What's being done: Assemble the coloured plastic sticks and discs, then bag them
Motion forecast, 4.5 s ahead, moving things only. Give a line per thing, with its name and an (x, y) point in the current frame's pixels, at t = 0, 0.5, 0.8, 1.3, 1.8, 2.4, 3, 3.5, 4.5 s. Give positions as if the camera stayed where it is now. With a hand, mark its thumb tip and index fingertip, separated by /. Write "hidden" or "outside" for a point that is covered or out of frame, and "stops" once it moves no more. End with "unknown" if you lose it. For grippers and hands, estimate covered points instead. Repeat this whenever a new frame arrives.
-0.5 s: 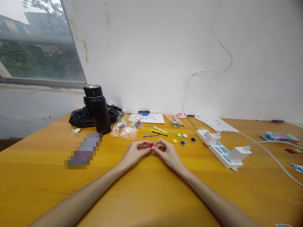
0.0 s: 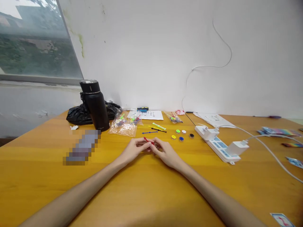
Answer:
red plastic stick: (149, 141) (146, 138) (147, 137) (151, 135) (161, 124) (141, 135) hidden hidden (132, 142)
red plastic disc: (151, 143) (148, 138) (148, 137) (148, 136) (160, 124) (140, 135) (136, 136) (135, 138) (133, 143)
blue plastic disc: (181, 139) (181, 139) (181, 139) (181, 139) (181, 139) (181, 139) (181, 139) (183, 137) (149, 148)
left hand: (152, 143)/(156, 142) (148, 137)/(149, 137) (148, 137)/(149, 135) (148, 137)/(147, 133) (148, 138)/(150, 139) (143, 137)/(143, 139) (136, 138)/(137, 138) (143, 139)/(146, 139) (155, 151)/(156, 146)
right hand: (150, 145)/(149, 147) (150, 145)/(150, 147) (152, 144)/(152, 151) (158, 135)/(155, 141) (163, 130)/(160, 135) (150, 147)/(148, 152) (159, 139)/(158, 142) (182, 136)/(181, 135) (153, 143)/(147, 136)

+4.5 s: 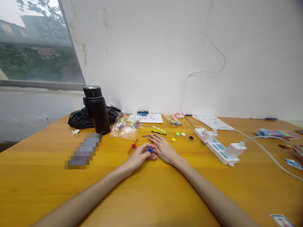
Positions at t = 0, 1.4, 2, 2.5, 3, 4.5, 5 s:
blue plastic stick: (149, 136) (151, 142) (151, 142) (150, 142) (151, 142) (148, 139) (174, 120)
blue plastic disc: (150, 151) (152, 144) (151, 144) (152, 144) (151, 144) (147, 138) (173, 121)
left hand: (156, 153)/(157, 149) (154, 147)/(154, 144) (152, 146)/(154, 143) (153, 147)/(153, 143) (153, 146)/(153, 143) (148, 141)/(149, 135) (152, 146)/(153, 140)
right hand: (153, 147)/(148, 139) (156, 143)/(153, 143) (155, 144)/(152, 144) (154, 145)/(151, 144) (155, 145)/(151, 144) (154, 143)/(153, 150) (170, 130)/(169, 132)

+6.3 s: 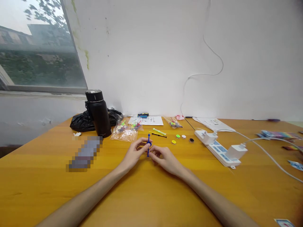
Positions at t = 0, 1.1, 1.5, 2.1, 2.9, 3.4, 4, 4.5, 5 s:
blue plastic stick: (149, 145) (132, 142) (131, 143) (129, 145) stops
blue plastic disc: (149, 144) (131, 141) (130, 143) (130, 146) stops
black plastic stick: (159, 135) (159, 135) (159, 135) (159, 135) (158, 138) (157, 137) (151, 143) (152, 147) (151, 143)
black plastic disc: (192, 140) (192, 140) (178, 143) (153, 148) (152, 153) (152, 152) (150, 150) stops
left hand: (150, 144)/(152, 143) (135, 142)/(135, 143) (135, 137)/(138, 139) (154, 152)/(155, 145) (155, 154)/(154, 152) (154, 154)/(154, 151) (153, 151)/(153, 149) stops
right hand: (149, 154)/(149, 158) (154, 150)/(152, 154) (187, 136)/(187, 134) (154, 149)/(154, 147) (161, 143)/(159, 140) (164, 140)/(160, 140) (156, 145)/(154, 147) (153, 147)/(155, 151) (154, 145)/(153, 148)

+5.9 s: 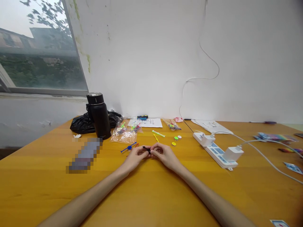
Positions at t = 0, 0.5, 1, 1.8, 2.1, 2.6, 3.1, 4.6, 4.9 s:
black plastic stick: (149, 148) (148, 148) (148, 148) (148, 148) (148, 149) (151, 151) (149, 146) (146, 143) (141, 137)
black plastic disc: (148, 150) (148, 150) (148, 149) (150, 149) (149, 148) (148, 147) (148, 146) (147, 142) (141, 137)
left hand: (152, 152)/(155, 148) (152, 152)/(155, 148) (152, 152)/(155, 148) (152, 151)/(153, 147) (152, 152)/(155, 149) (152, 153)/(154, 151) (147, 145)/(148, 142) (147, 144)/(145, 142) (141, 139)/(140, 137)

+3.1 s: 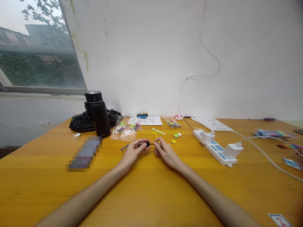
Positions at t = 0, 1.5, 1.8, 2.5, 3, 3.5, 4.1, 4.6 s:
black plastic stick: (149, 144) (146, 141) (141, 136) (130, 141) (122, 145) stops
black plastic disc: (148, 144) (146, 141) (141, 135) hidden hidden (124, 145) stops
yellow plastic disc: (174, 141) (174, 141) (174, 141) (174, 141) (165, 141) (157, 141) (151, 150) (151, 150)
left hand: (147, 143)/(148, 140) (147, 142)/(145, 140) (141, 137)/(140, 135) (126, 139)/(127, 142) (139, 142)/(142, 145) (150, 151)/(151, 145) (151, 151)/(152, 149) (152, 152)/(153, 150)
right hand: (155, 143)/(154, 146) (150, 151)/(150, 154) (150, 150)/(150, 155) (151, 151)/(151, 156) (164, 141)/(163, 140) (158, 143)/(157, 140) (155, 146)/(151, 145) (160, 144)/(159, 143)

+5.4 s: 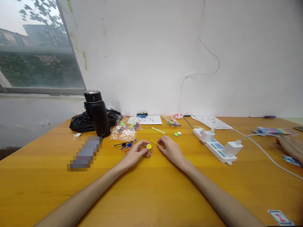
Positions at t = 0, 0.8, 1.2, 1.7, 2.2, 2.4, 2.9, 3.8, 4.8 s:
yellow plastic stick: (156, 143) (150, 141) (149, 142) (148, 146) (148, 146) (148, 146) (149, 146) (149, 148) (141, 141)
yellow plastic disc: (149, 146) (148, 145) (149, 145) (149, 146) (149, 146) (149, 147) (152, 148) (153, 150) (143, 140)
left hand: (151, 148)/(150, 145) (148, 145)/(146, 142) (148, 144)/(147, 142) (150, 147)/(149, 143) (150, 148)/(150, 144) (150, 148)/(150, 144) (151, 149)/(154, 146) (152, 151)/(154, 149) (143, 137)/(147, 140)
right hand: (159, 144)/(159, 145) (155, 143)/(153, 143) (154, 145)/(152, 144) (152, 148)/(151, 147) (151, 148)/(152, 148) (151, 148)/(152, 148) (150, 150)/(147, 149) (151, 154)/(145, 146) (154, 144)/(146, 147)

